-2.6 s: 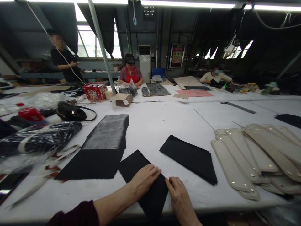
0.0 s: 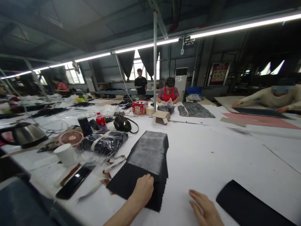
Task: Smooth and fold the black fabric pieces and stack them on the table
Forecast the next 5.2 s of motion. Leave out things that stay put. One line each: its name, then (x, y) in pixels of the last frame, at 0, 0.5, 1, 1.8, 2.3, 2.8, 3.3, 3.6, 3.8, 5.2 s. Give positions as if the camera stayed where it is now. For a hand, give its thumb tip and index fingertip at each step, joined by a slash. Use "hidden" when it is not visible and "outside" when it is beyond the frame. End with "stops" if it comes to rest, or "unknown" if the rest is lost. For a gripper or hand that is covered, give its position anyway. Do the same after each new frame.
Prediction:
black fabric piece: (134, 186) (135, 184) (108, 179) outside outside (195, 225) (194, 225) (189, 221) (189, 225) outside
left hand: (150, 185)/(153, 186) (132, 170)/(134, 172) (133, 172)/(134, 174) (192, 214)/(196, 214) (190, 205)/(198, 196) (189, 204)/(196, 196) (188, 204)/(193, 194) (184, 195)/(192, 188) (182, 196)/(190, 192) (197, 220)/(207, 213)
right hand: (193, 204)/(189, 194) (161, 187)/(156, 189) (166, 186)/(162, 189) (201, 207)/(195, 202) (199, 211)/(193, 198) (199, 212)/(192, 199) (199, 212)/(191, 201) (195, 206)/(188, 196) (195, 203)/(188, 193) outside

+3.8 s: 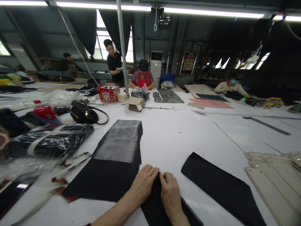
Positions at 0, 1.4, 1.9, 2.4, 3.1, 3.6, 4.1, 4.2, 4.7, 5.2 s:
black fabric piece: (158, 204) (167, 220) (170, 222) (172, 225) (171, 225) (185, 213) (207, 196) (217, 188) (210, 184) (222, 190)
left hand: (154, 178)/(161, 172) (166, 194)/(174, 186) (169, 204)/(182, 197) (176, 215)/(191, 208) (179, 217)/(190, 208) (167, 196)/(169, 196) (199, 177)/(201, 179) (204, 164)/(205, 166) (198, 160)/(200, 149) (121, 181)/(123, 179)
right hand: (164, 181)/(159, 174) (188, 211)/(179, 201) (198, 224)/(187, 213) outside/(194, 225) outside unknown

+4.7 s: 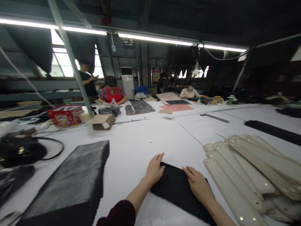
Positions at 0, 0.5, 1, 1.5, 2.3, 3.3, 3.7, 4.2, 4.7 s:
black fabric piece: (178, 188) (188, 190) stops
left hand: (163, 167)/(165, 155) outside outside outside (121, 219)/(126, 213) (120, 211)/(127, 196) (119, 211)/(127, 196) (117, 207)/(125, 193) (119, 210)/(127, 196)
right hand: (191, 177)/(184, 168) (144, 200)/(143, 188) (86, 217)/(76, 224) (80, 212)/(79, 217) (132, 202)/(129, 203) (130, 209)/(124, 200) (131, 209)/(125, 200) (129, 206)/(123, 200) (134, 211)/(127, 202)

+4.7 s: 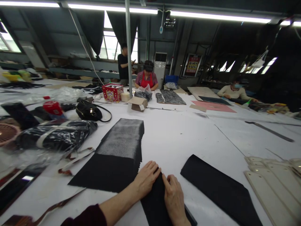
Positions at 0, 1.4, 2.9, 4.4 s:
black fabric piece: (158, 201) (165, 214) (167, 224) (208, 195)
left hand: (157, 178)/(163, 170) (162, 191)/(174, 186) (176, 219)/(195, 218) (198, 171)/(197, 174)
right hand: (168, 184)/(162, 175) (185, 211)/(177, 197) outside (235, 204)/(222, 188)

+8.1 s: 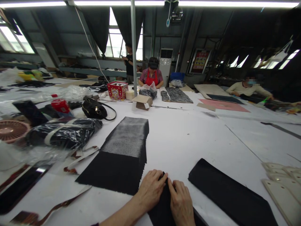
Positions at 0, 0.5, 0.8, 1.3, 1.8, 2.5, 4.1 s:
black fabric piece: (164, 207) (163, 207) (163, 209) (166, 218) outside outside outside
left hand: (164, 183)/(169, 175) (163, 181)/(165, 170) (159, 177)/(166, 172) (161, 184)/(169, 175) (166, 191)/(177, 185) (176, 206)/(189, 202) (199, 196)/(203, 197)
right hand: (173, 190)/(168, 180) (174, 190)/(166, 179) (169, 182)/(163, 173) (175, 191)/(169, 183) (186, 204)/(178, 194) outside/(191, 215) outside/(223, 215)

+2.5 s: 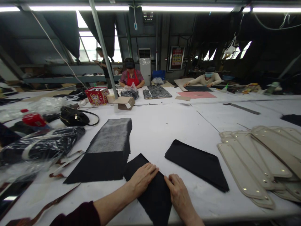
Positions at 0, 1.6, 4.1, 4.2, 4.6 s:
black fabric piece: (150, 188) (177, 174) (177, 159) stops
black fabric piece: (98, 167) (98, 167) (131, 175) (143, 177) (146, 182)
left hand: (153, 176)/(162, 170) (168, 164)/(171, 164) (145, 175)/(147, 174) (157, 187)/(159, 183) (139, 169)/(143, 162)
right hand: (170, 184)/(164, 178) (192, 180)/(185, 172) (141, 150)/(140, 161) (145, 158)/(149, 164) (151, 163)/(147, 163)

